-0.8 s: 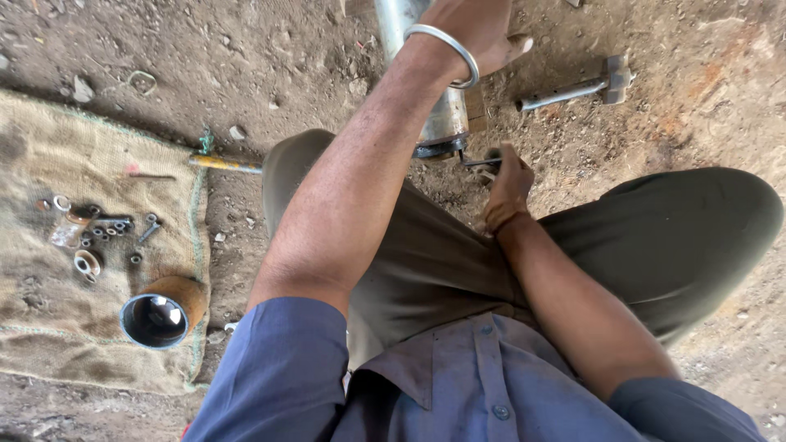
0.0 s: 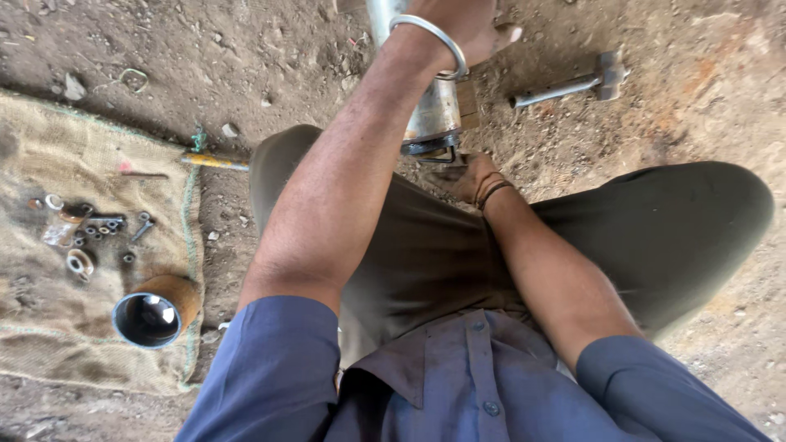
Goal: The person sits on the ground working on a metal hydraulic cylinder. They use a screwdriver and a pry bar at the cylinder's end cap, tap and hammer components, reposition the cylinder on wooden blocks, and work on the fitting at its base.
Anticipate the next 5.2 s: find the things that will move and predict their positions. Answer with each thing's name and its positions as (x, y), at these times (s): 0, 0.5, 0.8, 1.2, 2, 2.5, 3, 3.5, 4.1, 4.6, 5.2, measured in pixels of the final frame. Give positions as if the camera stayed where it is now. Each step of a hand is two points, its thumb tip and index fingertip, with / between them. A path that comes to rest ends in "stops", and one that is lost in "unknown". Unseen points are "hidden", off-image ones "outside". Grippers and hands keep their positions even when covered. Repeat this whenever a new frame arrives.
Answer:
black L-shaped hex key: (447, 161) (460, 158) (459, 154) (455, 161) (463, 153) (503, 93) (513, 99) (522, 106) (463, 168) (460, 169) (458, 173)
left hand: (517, 33)/(488, 25) (522, 42)/(491, 30) (515, 49)/(478, 41) (526, 47)/(490, 35) (524, 49)/(497, 29) (522, 53)/(491, 39) (519, 75)/(483, 38) (500, 51)/(474, 7) (489, 49)/outside (491, 51)/(461, 28) (499, 48)/(468, 31)
right hand: (459, 144)/(438, 143) (494, 133)/(479, 135) (486, 130)/(460, 148) (457, 159)/(450, 152) (477, 148)/(469, 138) (466, 140)/(464, 139) (513, 65)/(499, 92) (523, 93)/(525, 88) (455, 172)/(447, 167) (452, 172)/(448, 168) (437, 177)/(452, 174)

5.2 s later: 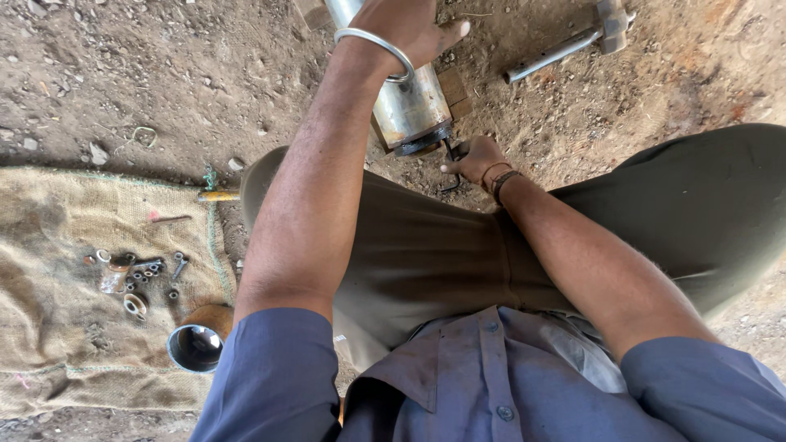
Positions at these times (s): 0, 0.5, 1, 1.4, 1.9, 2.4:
left hand: (466, 29)/(433, 18) (468, 32)/(432, 23) (467, 30)/(437, 11) (463, 31)/outside (464, 27)/(437, 4) (466, 26)/outside

